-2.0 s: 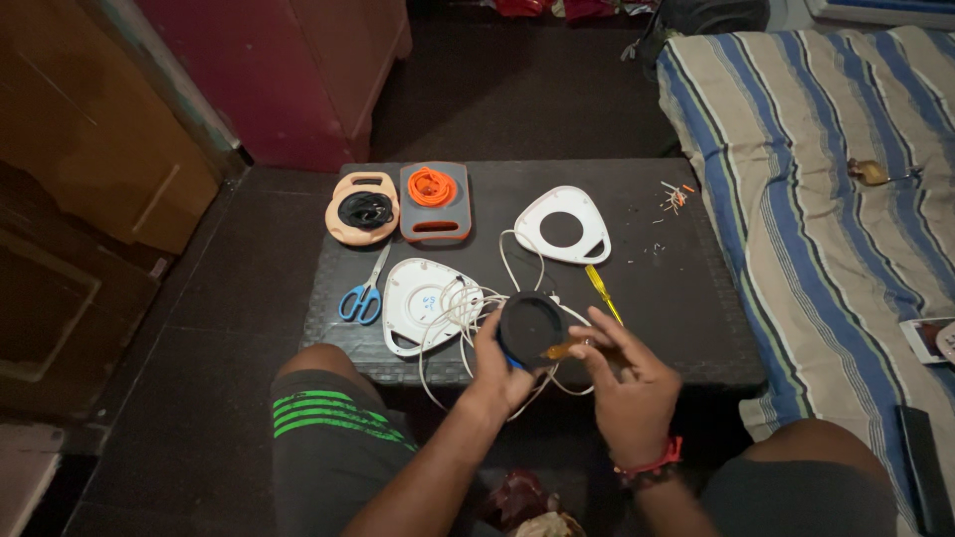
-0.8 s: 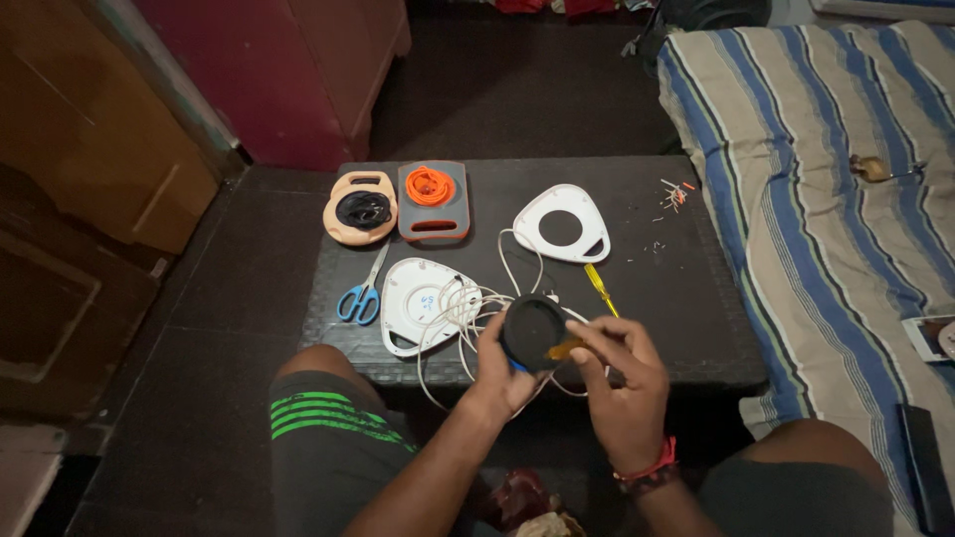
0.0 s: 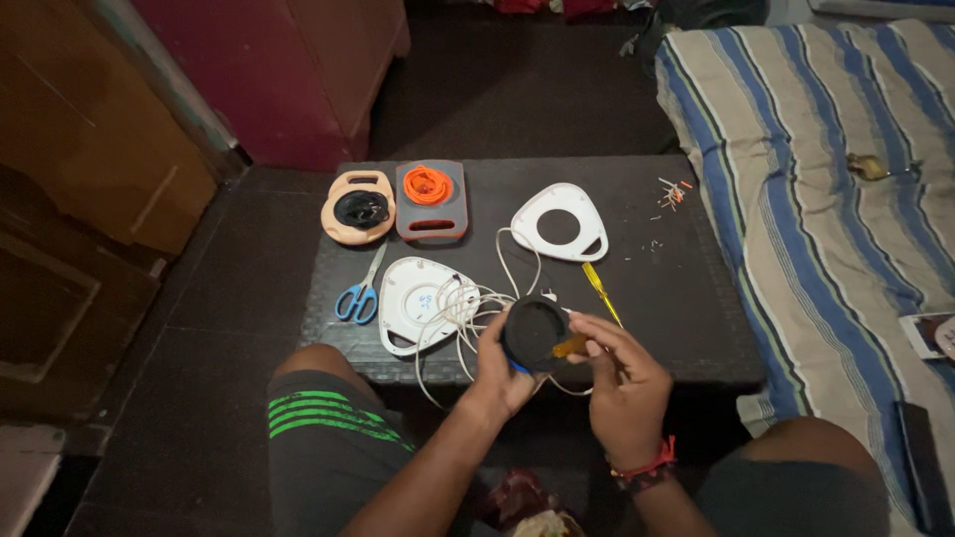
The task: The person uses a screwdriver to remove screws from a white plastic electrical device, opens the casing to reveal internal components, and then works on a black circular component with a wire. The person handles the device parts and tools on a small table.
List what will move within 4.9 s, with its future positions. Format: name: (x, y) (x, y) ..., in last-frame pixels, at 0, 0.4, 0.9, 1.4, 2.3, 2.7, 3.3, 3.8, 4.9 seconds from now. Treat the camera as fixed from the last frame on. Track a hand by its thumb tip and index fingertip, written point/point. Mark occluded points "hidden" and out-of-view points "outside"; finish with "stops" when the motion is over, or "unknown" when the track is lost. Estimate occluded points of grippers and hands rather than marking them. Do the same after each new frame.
black and blue circular socket hub: (534, 334) (532, 341) (558, 358) (574, 363) (579, 374) (574, 375) (569, 379) (566, 373) (562, 369)
amber-handled screwdriver: (570, 348) (592, 335) (635, 322) (617, 329) (600, 338) (586, 340) (587, 337) stops
left hand: (506, 310)/(541, 309) (496, 320)/(537, 317) (527, 317)/(555, 326) (556, 358)/(571, 327) (567, 358)/(574, 333) (565, 363)/(576, 342) (559, 367)/(567, 344) (559, 360)/(568, 339) (551, 354)/(561, 337)
right hand: (591, 339)/(577, 320) (629, 325)/(621, 305) (686, 340)/(676, 298) (652, 321)/(648, 305) (607, 335)/(624, 318) (590, 334)/(604, 315) (602, 325)/(600, 309) (585, 344)/(588, 312) (606, 324)/(613, 302)

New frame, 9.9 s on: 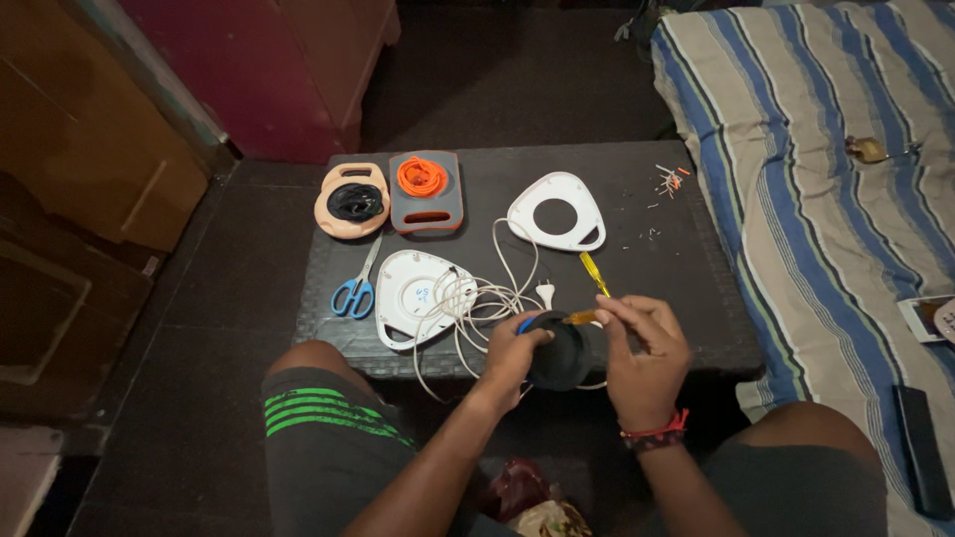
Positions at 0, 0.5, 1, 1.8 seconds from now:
left hand: (549, 334)/(554, 317) (551, 332)/(555, 316) (553, 325)/(558, 317) (533, 314)/(556, 318)

